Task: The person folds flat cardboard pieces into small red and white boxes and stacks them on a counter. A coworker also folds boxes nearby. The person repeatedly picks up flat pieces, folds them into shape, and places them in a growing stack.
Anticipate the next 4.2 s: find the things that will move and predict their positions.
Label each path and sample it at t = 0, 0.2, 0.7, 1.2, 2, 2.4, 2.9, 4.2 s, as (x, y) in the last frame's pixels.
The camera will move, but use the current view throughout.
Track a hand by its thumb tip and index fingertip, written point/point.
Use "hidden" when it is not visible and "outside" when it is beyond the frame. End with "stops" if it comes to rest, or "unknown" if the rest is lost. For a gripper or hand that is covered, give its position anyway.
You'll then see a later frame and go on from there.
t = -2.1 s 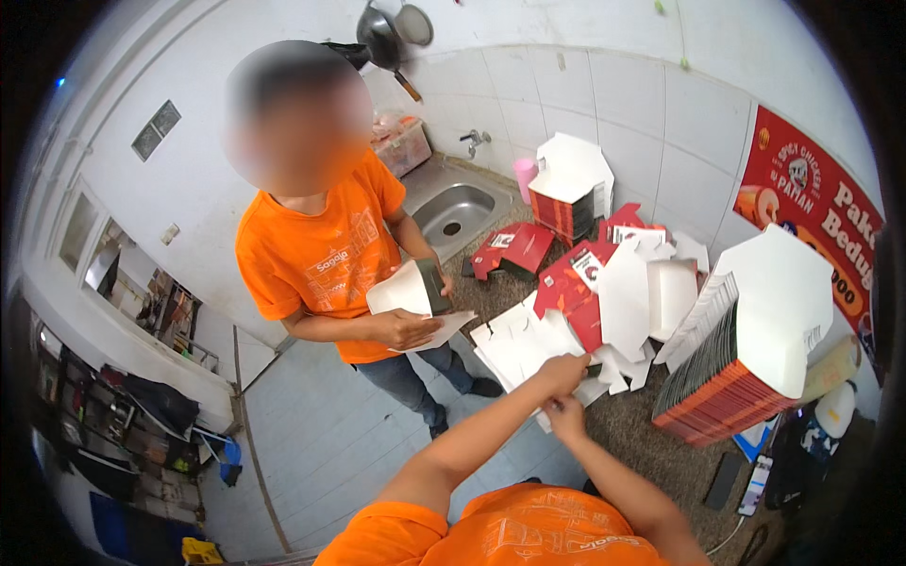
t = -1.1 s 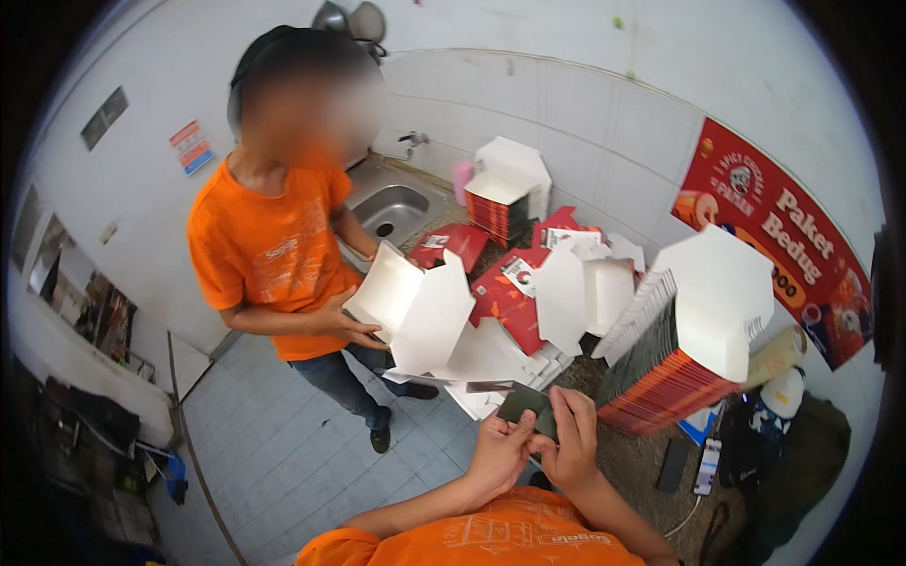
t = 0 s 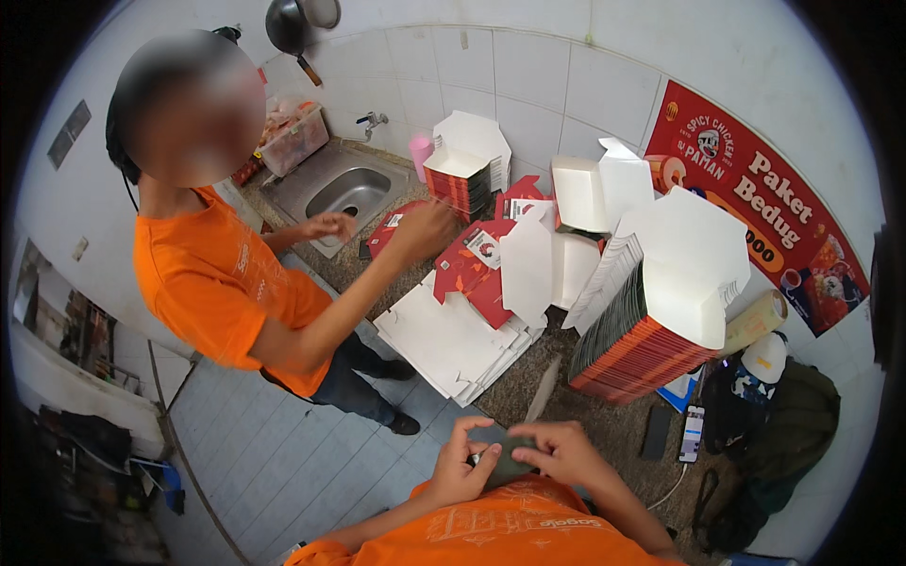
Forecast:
red and white cardboard box: (510, 446) (502, 446) (489, 391) (527, 392) (522, 401) (521, 417) (513, 437) (695, 260)
left hand: (495, 446)/(486, 420) (476, 430)/(461, 405) (456, 394)/(465, 381) (475, 379)/(496, 376) (492, 379)/(502, 391) (503, 448)/(500, 440) (501, 449)/(503, 397) (626, 340)/(628, 298)
right hand: (516, 456)/(516, 426) (511, 468)/(516, 420) (512, 431)/(536, 409) (511, 444)/(530, 420) (522, 433)/(533, 428) (531, 423)/(541, 394) (517, 453)/(522, 448) (708, 306)/(720, 287)

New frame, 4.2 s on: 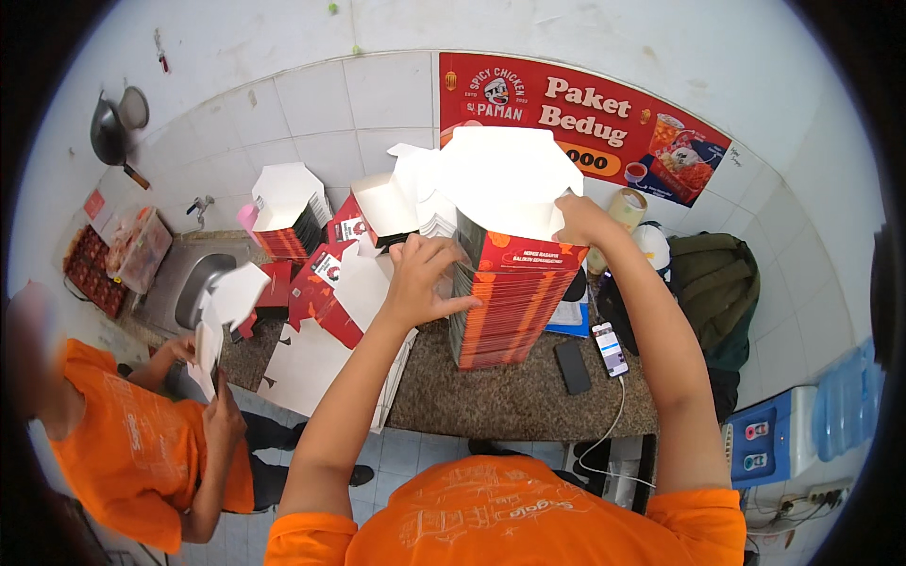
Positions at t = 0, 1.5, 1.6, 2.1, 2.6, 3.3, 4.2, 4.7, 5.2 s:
red and white cardboard box: (512, 201) (505, 221) (498, 224) (496, 210) stops
red and white cardboard box: hidden hidden hidden (321, 375) (332, 379) (358, 407) (314, 463) (355, 446) (418, 485)
left hand: (478, 303)/(461, 266) (451, 280)/(450, 293) (448, 282)/(449, 294) (392, 381)/(367, 368) (372, 385)/(370, 378) (316, 382)/(309, 373) (327, 459)/(319, 452) (377, 457)/(380, 442) (410, 495)/(403, 475)
right hand: (554, 234)/(559, 211) (557, 247)/(541, 266) (554, 247)/(538, 266) (570, 251)/(560, 267) (623, 269)/(609, 267) (395, 434)/(378, 403) (341, 492)/(318, 444) (390, 466)/(373, 433) (430, 494)/(413, 474)

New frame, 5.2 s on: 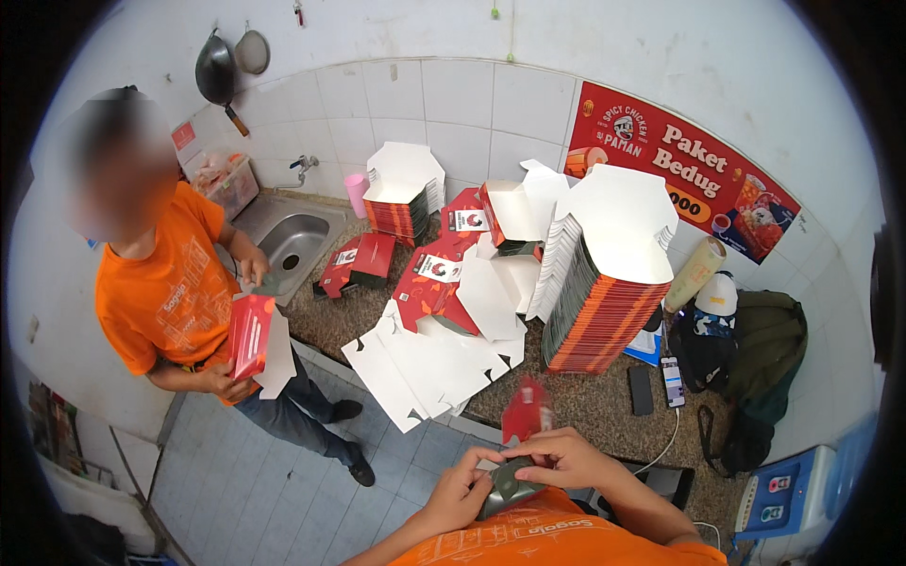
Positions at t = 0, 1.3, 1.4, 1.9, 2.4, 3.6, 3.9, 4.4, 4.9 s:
red and white cardboard box: (517, 460) (431, 402) (431, 416) (470, 411) (460, 464) (672, 183) (630, 210) (622, 217) (622, 221)
left hand: (493, 473)/(490, 453) (431, 406)/(436, 390) (426, 401)/(434, 391) (455, 450)/(447, 455) (457, 471)/(459, 431) (605, 305)/(603, 237) (576, 293)/(568, 255) (582, 293)/(574, 263) (510, 338)/(494, 304)
right hand: (521, 471)/(509, 450) (461, 450)/(475, 436) (464, 432)/(471, 417) (466, 452)/(470, 418) (473, 474)/(472, 464) (659, 233)/(669, 216) (639, 257)/(643, 244) (648, 247)/(644, 240) (628, 239)/(644, 248)

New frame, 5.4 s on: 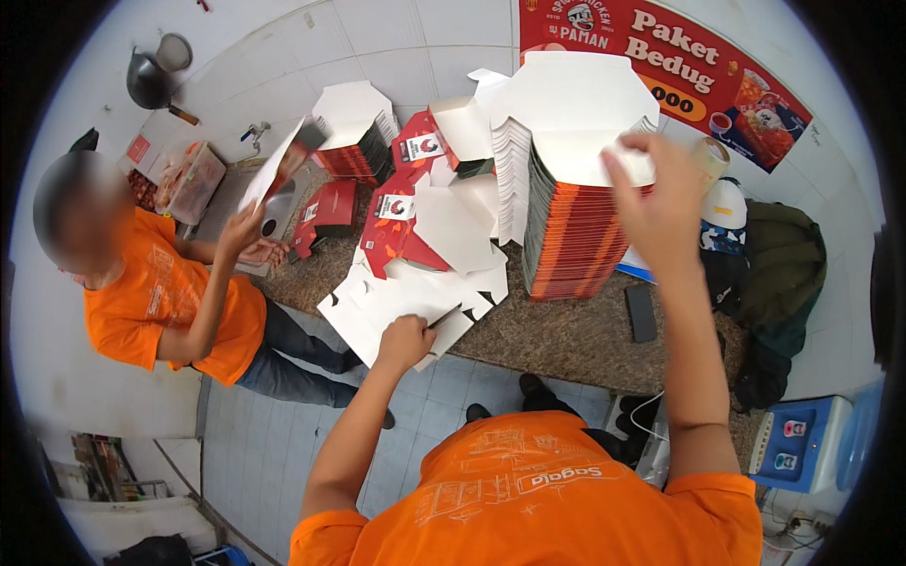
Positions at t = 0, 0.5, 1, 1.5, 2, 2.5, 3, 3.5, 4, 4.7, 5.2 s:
red and white cardboard box: (396, 314) (426, 334) (333, 370) (338, 395) (383, 386) (434, 450) (430, 427) (404, 368) (373, 387) (446, 412) (463, 354)
left hand: (428, 332)/(422, 331) (415, 343)/(412, 349) (387, 398)/(373, 365) (409, 387)/(410, 373) (430, 389)/(432, 369) (445, 428)/(444, 407) (412, 407)/(381, 385) (379, 376)/(387, 365) (363, 380)/(391, 378) (444, 412)/(433, 377) (496, 408)/(471, 350)
right hand: (601, 167)/(624, 160) (442, 341)/(442, 305) (422, 441)/(399, 410) (430, 436)/(411, 389) (440, 393)/(426, 360) (470, 437)/(462, 412) (468, 438)/(463, 384) (426, 419)/(428, 406) (411, 424)/(419, 409) (479, 387)/(490, 367) (487, 360)/(473, 370)

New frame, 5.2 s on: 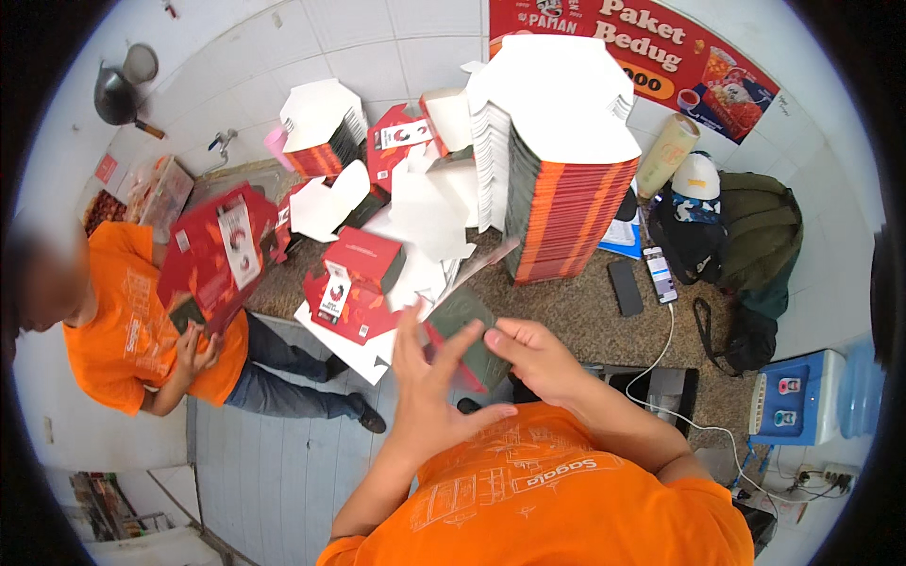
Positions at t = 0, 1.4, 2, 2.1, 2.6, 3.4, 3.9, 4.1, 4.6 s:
red and white cardboard box: (464, 337) (571, 82) (566, 90) (566, 90) (566, 90) (566, 90) hidden hidden hidden
red and white cardboard box: (354, 283) (354, 283) (354, 283) (354, 283) (347, 287) (712, 188) (560, 86) (555, 95) (550, 99)
left hand: (500, 392)/(470, 333) (541, 191)/(519, 165) (475, 250)/(437, 208) (423, 283)/(378, 257) (391, 240)/(334, 230) (600, 286)/(581, 150) (535, 187)/(511, 145) (535, 187)/(515, 149) (536, 191)/(531, 136)
right hand: (485, 344)/(471, 357) (611, 133)/(608, 118) (589, 119)/(615, 130) (591, 113)/(617, 126) (573, 103)/(593, 91) (640, 119)/(612, 115) (598, 120)/(601, 104) (606, 127)/(604, 104) (593, 130)/(608, 121)

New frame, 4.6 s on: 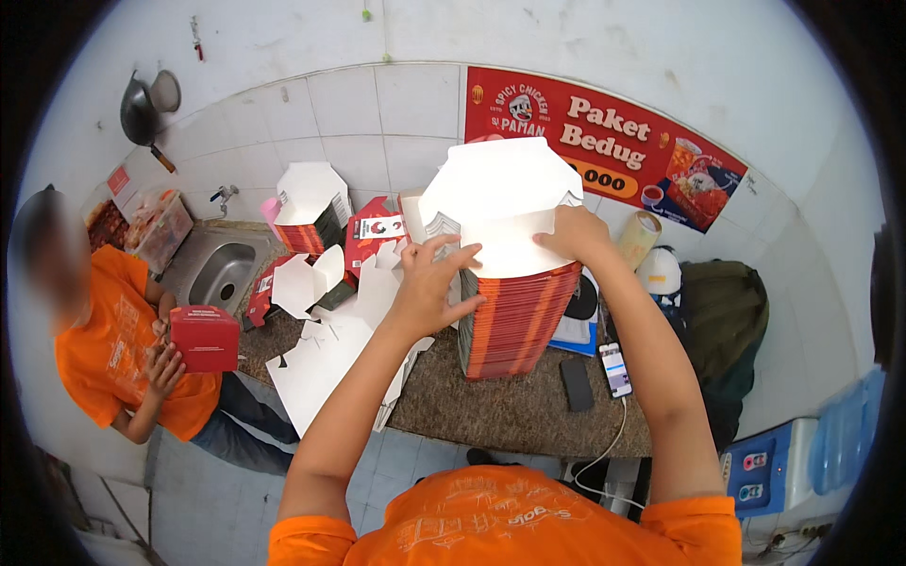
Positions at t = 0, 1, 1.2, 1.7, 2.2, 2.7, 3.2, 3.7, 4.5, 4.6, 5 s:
red and white cardboard box: (505, 209) (456, 211) (456, 211) (505, 220) (518, 224) (530, 253) (523, 234) (513, 233) stops
red and white cardboard box: (328, 368) (311, 386) (290, 380) (308, 363) (352, 356) (352, 356) (352, 356) (320, 348) (316, 429) (328, 431) (376, 500)
tall stack of nested red and white boxes: (507, 283) (507, 283) (507, 283) (504, 285) (510, 286) (517, 305) (517, 292) (512, 287) stops
left hand: (478, 300)/(475, 251) (336, 409)/(333, 404) (309, 400)/(304, 399) (313, 384)/(308, 380) (482, 391)/(450, 351) (493, 378)/(460, 343) (427, 372)/(398, 348) (308, 363)/(313, 371) (359, 440)/(355, 423) (357, 450)/(358, 435) (370, 495)/(363, 475)
right hand: (545, 238)/(563, 227) (494, 314)/(500, 298) (454, 347)/(460, 322) (532, 306)/(530, 268) (534, 313)/(532, 291) (533, 338)/(534, 324) (527, 327)/(531, 296) (378, 450)/(365, 418) (374, 445)/(356, 407) (387, 445)/(373, 405) (408, 510)/(377, 479)

